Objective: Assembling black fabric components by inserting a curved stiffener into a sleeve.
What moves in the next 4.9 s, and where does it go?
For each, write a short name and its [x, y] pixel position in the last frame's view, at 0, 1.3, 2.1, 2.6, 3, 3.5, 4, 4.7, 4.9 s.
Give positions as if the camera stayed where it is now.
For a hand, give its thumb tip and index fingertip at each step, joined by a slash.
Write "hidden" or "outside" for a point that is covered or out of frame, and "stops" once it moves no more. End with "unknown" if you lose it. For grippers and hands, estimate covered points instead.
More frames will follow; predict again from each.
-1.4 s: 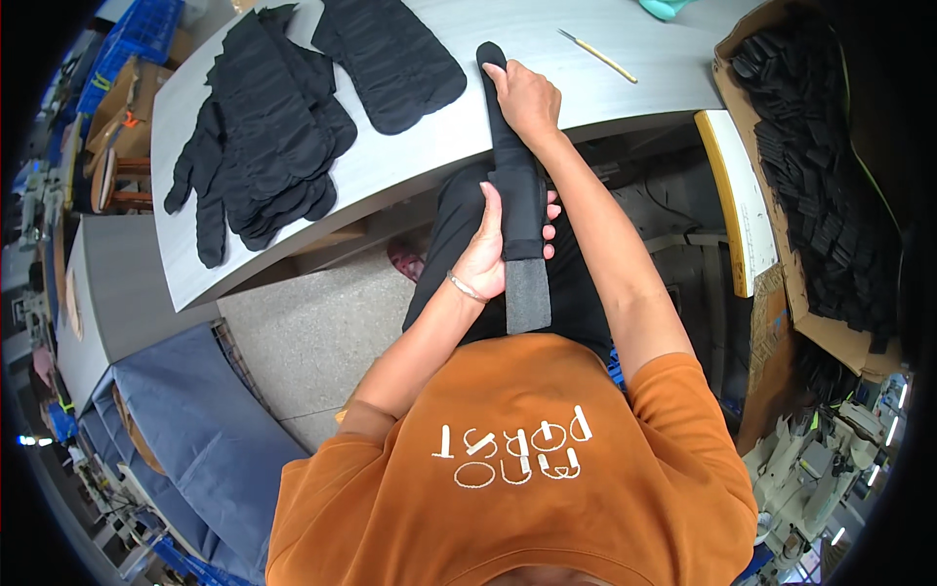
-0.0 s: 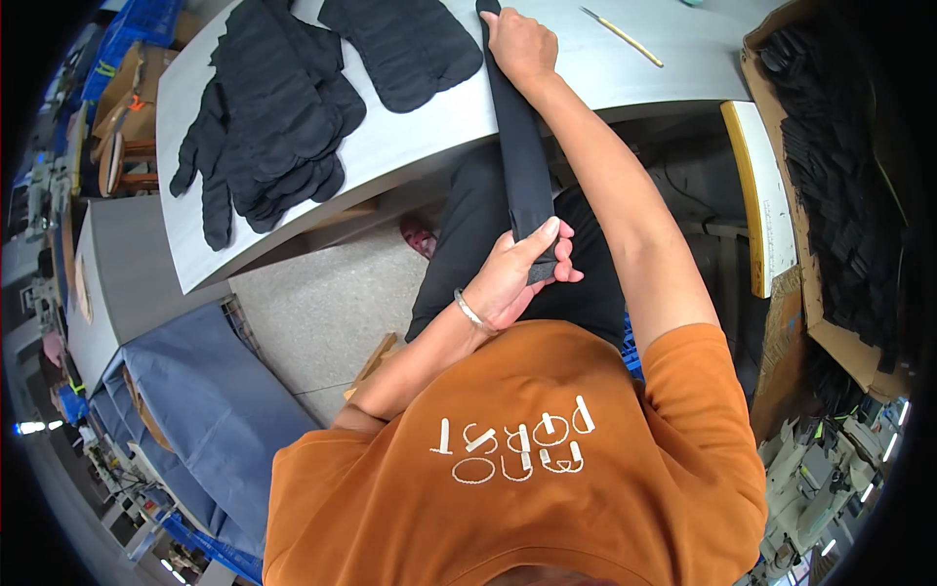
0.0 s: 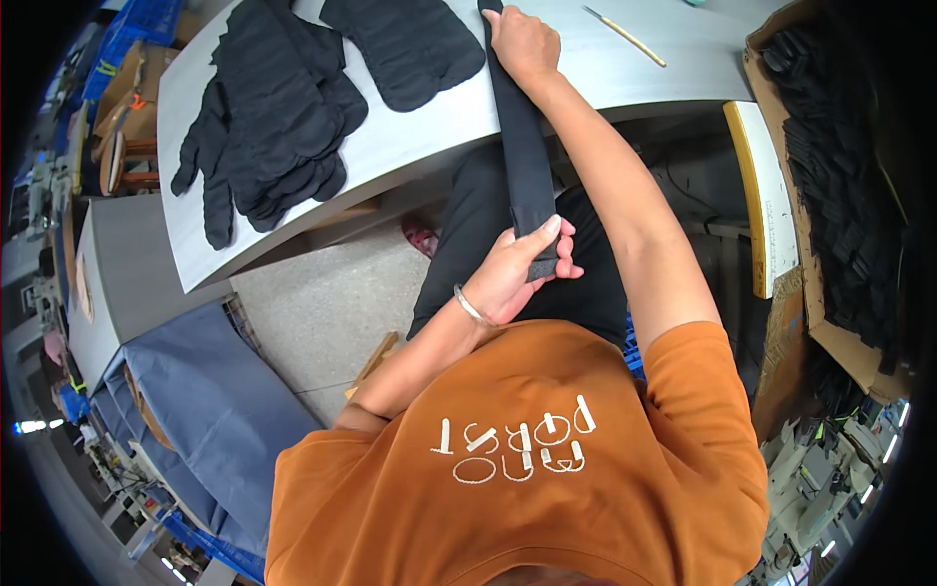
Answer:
black fabric sleeve: [523, 146] [510, 149] [488, 149] [491, 151] [520, 154] [526, 134] [527, 111] [526, 127] [536, 132]
left hand: [557, 217]/[570, 231] [525, 251]/[550, 261] [459, 310]/[446, 322] [499, 335]/[476, 328] [526, 248]/[531, 239] [536, 232]/[539, 224] [512, 192]/[522, 193] [542, 208]/[543, 207] [560, 209]/[556, 209]
right hand: [487, 15]/[501, 29] [489, 7]/[505, 20] [492, 6]/[505, 18] [491, 8]/[505, 20] [517, 29]/[546, 13] [482, 45]/[513, 10] [546, 60]/[550, 45] [555, 223]/[550, 229] [545, 245]/[543, 261]

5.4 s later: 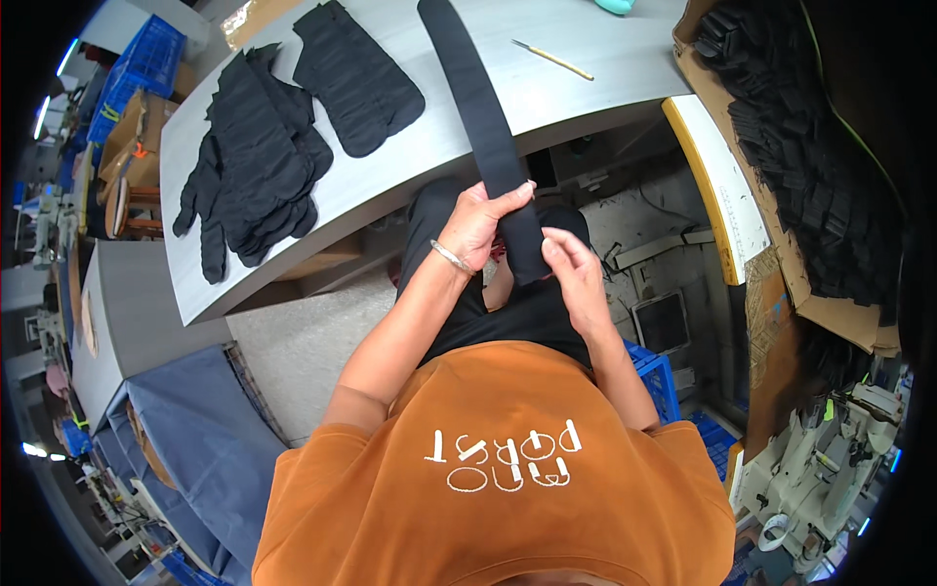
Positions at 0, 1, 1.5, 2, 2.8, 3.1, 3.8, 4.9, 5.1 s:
black fabric sleeve: [489, 135] [480, 110] [502, 180] [507, 183] [511, 208] [484, 214] [503, 209] [508, 209] [495, 178]
left hand: [528, 192]/[529, 186] [534, 166]/[519, 121] [496, 73]/[474, 46] [503, 80]/[474, 55] [501, 76]/[477, 49] [475, 76]/[457, 49] [471, 81]/[427, 53] [472, 242]/[534, 215] [454, 207]/[530, 167]
right hand: [546, 245]/[538, 238] [518, 210]/[536, 232] [538, 283]/[556, 300] [499, 205]/[496, 212] [527, 314]/[519, 319] [535, 311]/[524, 311] [547, 313]/[558, 328] [569, 338]/[562, 309] [548, 343]/[538, 327]

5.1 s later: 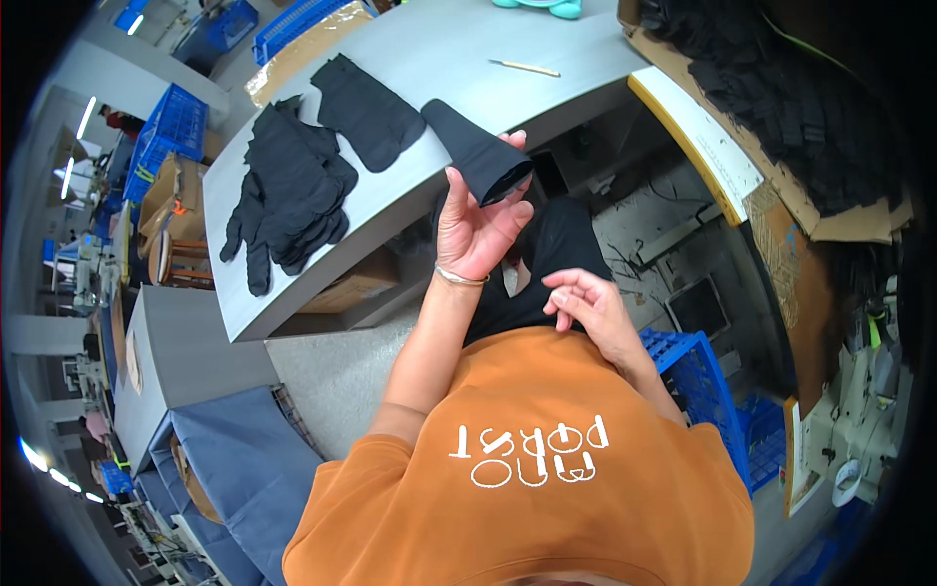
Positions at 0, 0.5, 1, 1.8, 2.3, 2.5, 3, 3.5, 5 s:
black fabric sleeve: [471, 146] [429, 127] [406, 125] [445, 144] [654, 127] [693, 260] [654, 411] hidden hidden
left hand: [442, 168]/[500, 137] [421, 153]/[464, 134] [401, 161]/[425, 145] [484, 195]/[493, 181] [577, 295]/[586, 289] [498, 196]/[498, 193] [384, 180]/[378, 173] [409, 171]/[404, 166] [541, 191]/[555, 198]
right hand: [557, 295]/[548, 286] [542, 285]/[534, 281] [521, 268]/[513, 267] [542, 190]/[524, 209] [655, 158]/[653, 159] [686, 287]/[684, 280] [670, 380]/[672, 379] [757, 94]/[758, 85] [538, 142]/[539, 121]

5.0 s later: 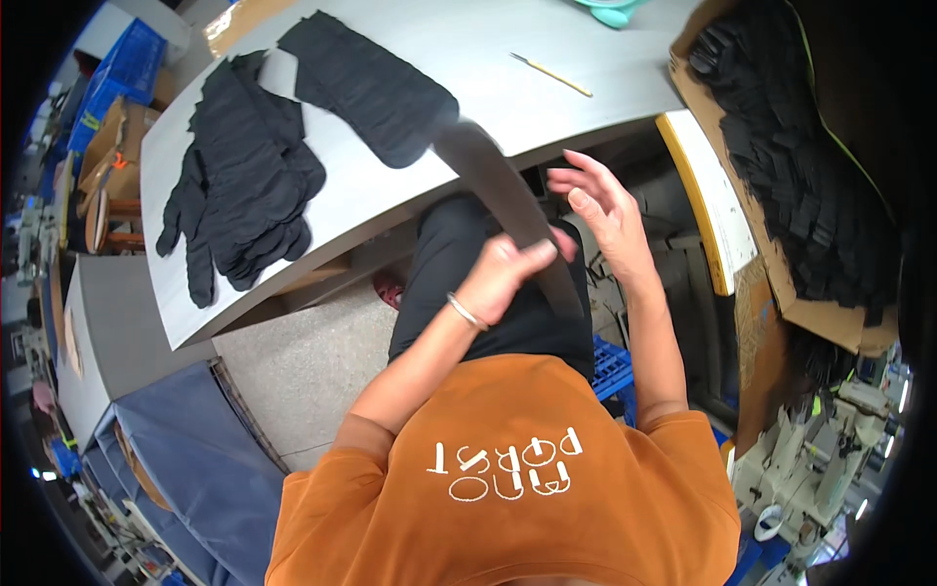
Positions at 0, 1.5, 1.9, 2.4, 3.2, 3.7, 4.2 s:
gray curved stiffener strip: [512, 205] [553, 229] [542, 247] [515, 252] [456, 256] [465, 260] [469, 256]
black fabric sleeve: [366, 97] [376, 105] [380, 140] [357, 149] [347, 169] [362, 177] [363, 172]
left hand: [556, 248]/[566, 253] [409, 189]/[404, 177] [420, 228]/[423, 209] [419, 239]/[419, 226] [429, 262]/[445, 254] [435, 263]/[454, 257] [442, 262]/[451, 256]
right hand: [570, 196]/[569, 158] [475, 195]/[480, 174] [448, 228]/[448, 189] [430, 242]/[436, 217] [442, 264]/[445, 244] [455, 265]/[455, 246] [455, 265]/[459, 237]

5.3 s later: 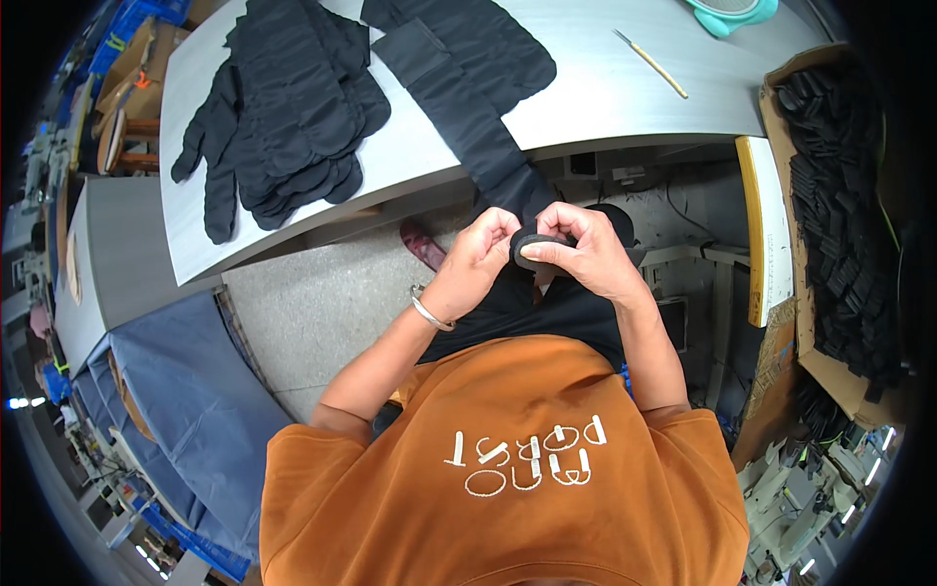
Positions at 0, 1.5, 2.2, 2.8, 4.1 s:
gray curved stiffener strip: [548, 245] [611, 274] [619, 273] [626, 287] [616, 294]
black fabric sleeve: [471, 129] [474, 130] [475, 134] [469, 142] [462, 152]
left hand: [516, 238]/[515, 236] [531, 234]/[526, 235] [513, 228]/[516, 230] [521, 216]/[534, 223] [522, 205]/[539, 215]
right hand: [528, 250]/[544, 245] [541, 234]/[554, 228] [547, 217]/[557, 214] [558, 217]/[563, 220] [551, 222]/[554, 224]

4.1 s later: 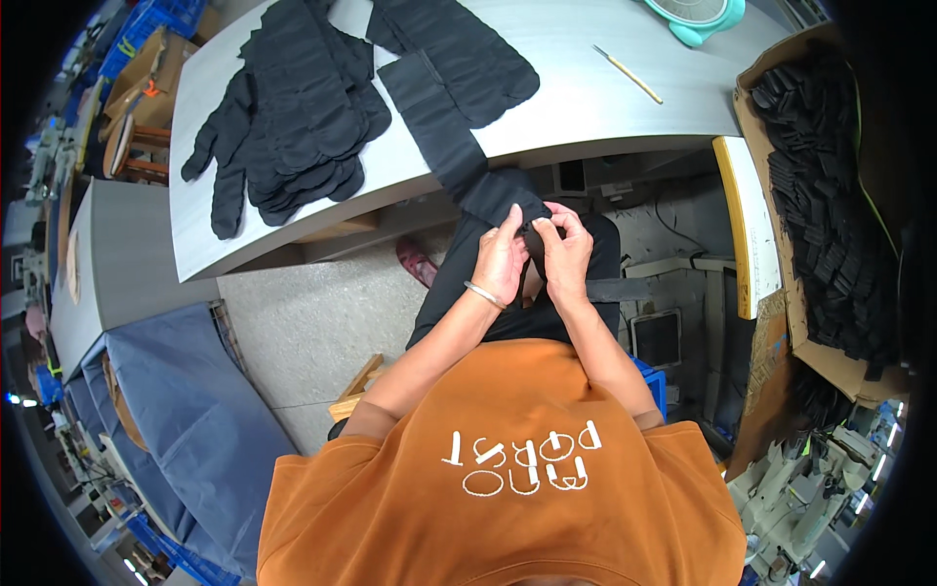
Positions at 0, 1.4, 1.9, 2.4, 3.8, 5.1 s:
gray curved stiffener strip: [603, 290] [598, 277] [597, 254] [594, 265] [600, 296] [581, 274]
black fabric sleeve: [455, 158] [455, 156] [455, 152] [455, 152] [448, 136] [453, 129]
left hand: [511, 206]/[527, 216] [535, 215]/[544, 222] [516, 197]/[536, 206] [518, 199]/[534, 207] [513, 188]/[528, 195] [514, 188]/[525, 192]
right hand: [539, 223]/[542, 225] [534, 232]/[539, 213] [530, 229]/[534, 201] [539, 268]/[529, 230] [537, 246]/[526, 224] [518, 225]/[516, 212]

